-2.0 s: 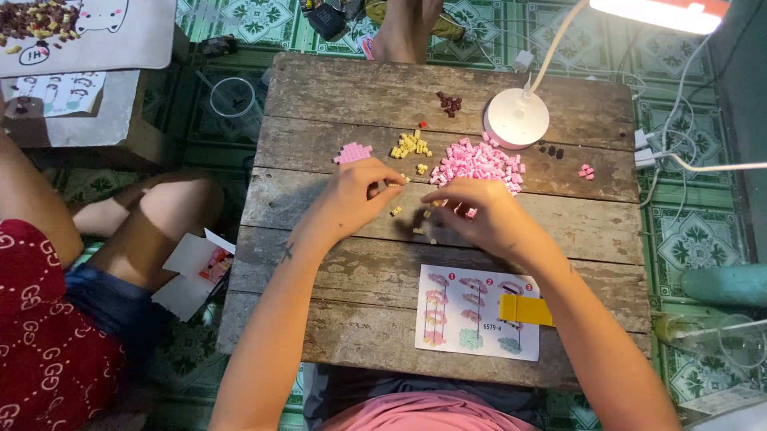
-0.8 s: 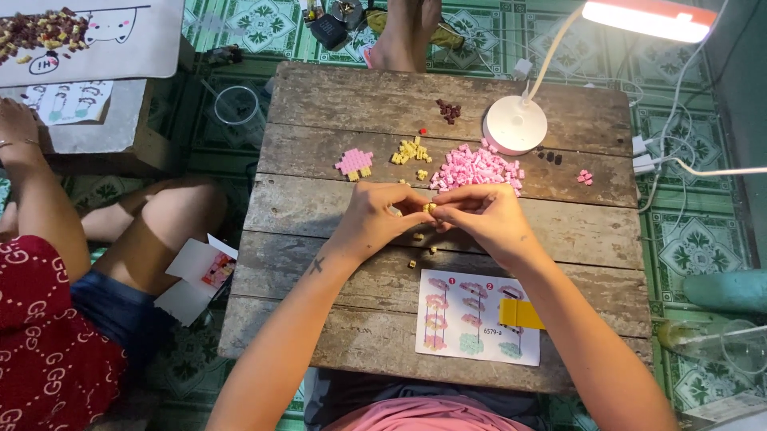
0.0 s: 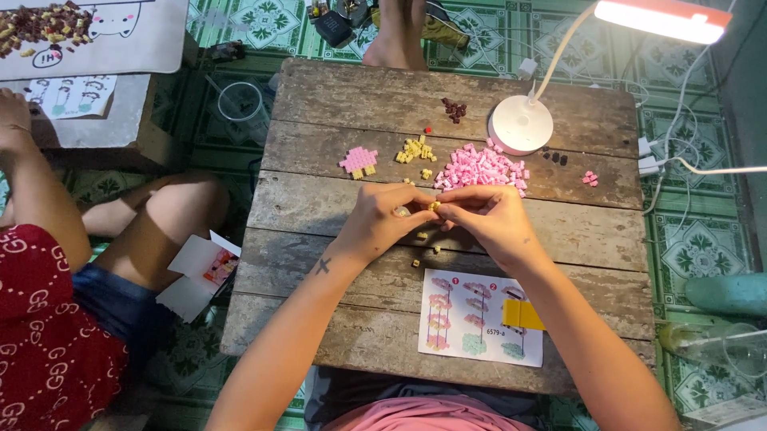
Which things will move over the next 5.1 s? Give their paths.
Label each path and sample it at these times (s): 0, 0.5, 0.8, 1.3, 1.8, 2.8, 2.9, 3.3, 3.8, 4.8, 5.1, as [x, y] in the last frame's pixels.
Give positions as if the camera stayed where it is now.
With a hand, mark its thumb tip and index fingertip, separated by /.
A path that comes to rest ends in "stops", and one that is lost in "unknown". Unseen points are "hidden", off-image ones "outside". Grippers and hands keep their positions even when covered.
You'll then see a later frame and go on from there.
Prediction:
small yellow brick assembly: [435, 206] [434, 205] [433, 205] [435, 203] [434, 197] [431, 185] [433, 184] [438, 190] [440, 193] stops
left hand: [435, 209]/[438, 200] [437, 210]/[441, 204] [435, 208]/[439, 203] [433, 206]/[442, 196] [437, 207]/[444, 198] [427, 189]/[430, 175] [429, 190]/[431, 176] [437, 197]/[437, 181] stops
right hand: [434, 211]/[435, 194] [430, 212]/[436, 196] [430, 210]/[433, 195] [435, 207]/[438, 192] [436, 206]/[437, 190] [443, 208]/[444, 192] [446, 202]/[450, 187] stops

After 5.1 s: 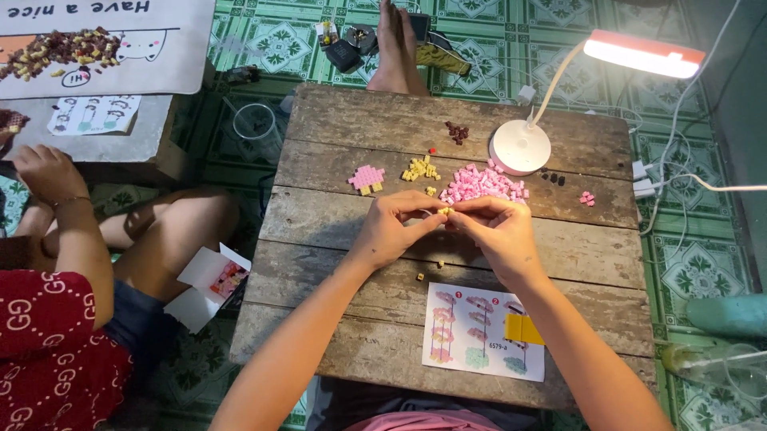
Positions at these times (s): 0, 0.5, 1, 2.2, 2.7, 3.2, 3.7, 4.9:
small yellow brick assembly: [445, 212] [445, 212] [443, 208] [451, 216] [404, 207] hidden hidden [438, 223]
left hand: [443, 217]/[445, 202] [443, 218]/[445, 201] [442, 218]/[445, 202] [450, 219]/[454, 208] [395, 211]/[401, 202] [401, 233]/[401, 224] [402, 235]/[404, 231] [438, 229]/[438, 214]
right hand: [445, 216]/[453, 200] [448, 216]/[454, 201] [444, 215]/[451, 200] [449, 216]/[455, 205] [443, 219]/[440, 215] [416, 191]/[416, 181] [407, 186]/[409, 175] [447, 231]/[450, 218]

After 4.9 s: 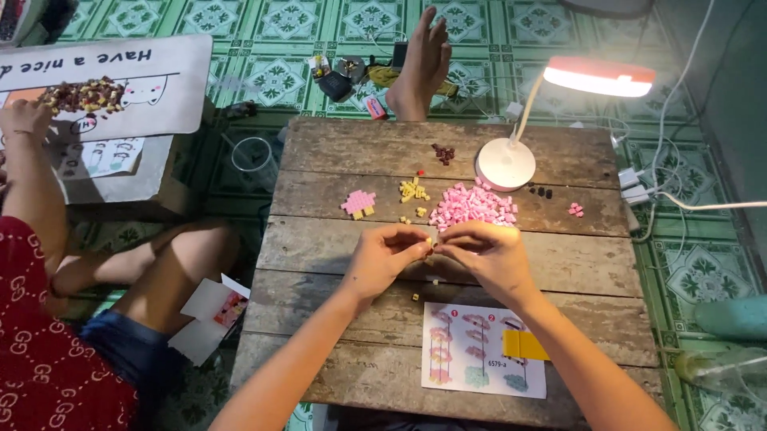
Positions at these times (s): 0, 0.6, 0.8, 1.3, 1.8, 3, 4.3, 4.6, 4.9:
small yellow brick assembly: [429, 242] [434, 245] [434, 246] [432, 246] [430, 246] [405, 231] hidden [381, 240] [381, 240]
left hand: [430, 247]/[429, 233] [433, 248]/[431, 237] [432, 250]/[431, 238] [433, 250]/[430, 239] [432, 249]/[429, 238] [403, 231]/[406, 222] [402, 260]/[404, 254] [404, 272]/[410, 269] [405, 269]/[412, 260]
right hand: [438, 250]/[439, 236] [430, 251]/[434, 248] [431, 250]/[435, 250] [433, 250]/[433, 250] [434, 249]/[429, 249] [444, 277]/[432, 265] [415, 218]/[414, 213] [428, 263]/[427, 255] [439, 276]/[431, 267]

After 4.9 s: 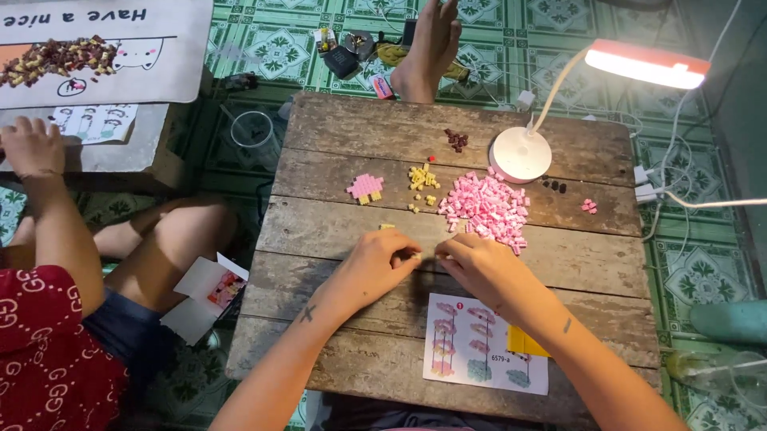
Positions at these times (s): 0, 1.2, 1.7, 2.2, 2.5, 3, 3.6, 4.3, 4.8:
small yellow brick assembly: [418, 255] [420, 256] [420, 257] [421, 255] [421, 255] [421, 256] [422, 256] [446, 253] [443, 260]
left hand: [413, 258]/[419, 249] [412, 260]/[418, 250] [413, 259]/[419, 251] [414, 260]/[419, 251] [413, 260]/[419, 253] [412, 261]/[419, 256] [411, 266]/[409, 266] [428, 269]/[438, 265] [397, 235]/[396, 230]
right hand: [446, 266]/[438, 256] [430, 266]/[422, 262] [429, 265]/[422, 261] [430, 266]/[423, 261] [433, 266]/[425, 258] [432, 268]/[428, 262] [443, 278]/[428, 268] [480, 243]/[483, 242] [482, 244]/[483, 241]

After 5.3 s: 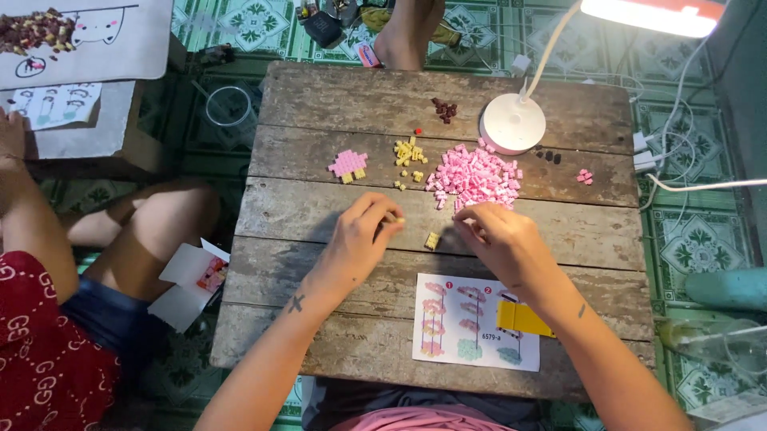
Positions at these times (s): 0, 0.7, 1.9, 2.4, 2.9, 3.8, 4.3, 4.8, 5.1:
small yellow brick assembly: [400, 220] [429, 232] [430, 232] [434, 232] [430, 233] [429, 240] hidden hidden hidden
left hand: [404, 222]/[402, 214] [431, 241]/[430, 222] [439, 242]/[436, 222] [438, 240]/[437, 224] [438, 240]/[434, 222] [418, 231]/[420, 218] [419, 236]/[416, 230] [421, 245]/[411, 246] [423, 246]/[410, 246]
right hand: [464, 226]/[460, 220] [442, 237]/[438, 237] [440, 235]/[437, 239] [444, 240]/[446, 240] [442, 239]/[441, 242] [442, 249]/[434, 235] [441, 251]/[439, 238] [437, 252]/[433, 241] [435, 251]/[430, 240]

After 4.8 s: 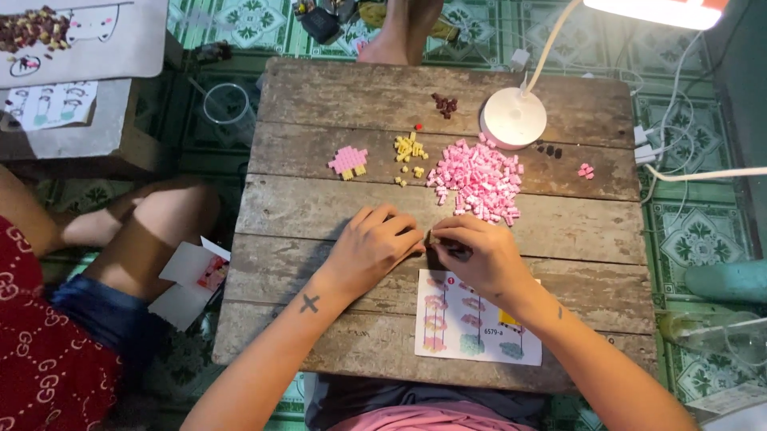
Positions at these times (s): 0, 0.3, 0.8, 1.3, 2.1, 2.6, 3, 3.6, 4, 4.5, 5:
tiny pink brick: hidden hidden hidden hidden hidden hidden hidden [440, 234] [437, 235] [436, 234] [425, 228]
left hand: [422, 240]/[412, 242] [424, 241]/[411, 241] [421, 241]/[408, 243] [423, 243]/[411, 241] [421, 245]/[420, 232] [420, 243]/[421, 230] [418, 243]/[418, 236] [420, 244]/[420, 235] [420, 244]/[421, 235] [417, 238]/[420, 231] [419, 243]/[421, 226]
right hand: [437, 247]/[434, 236] [435, 247]/[431, 235] [437, 248]/[430, 238] [474, 219]/[465, 215] [468, 212]/[467, 208] [462, 241]/[456, 231] [459, 250]/[450, 238] [445, 245]/[442, 240] [443, 244]/[440, 236] [481, 221]/[475, 215] [478, 235]/[471, 226]

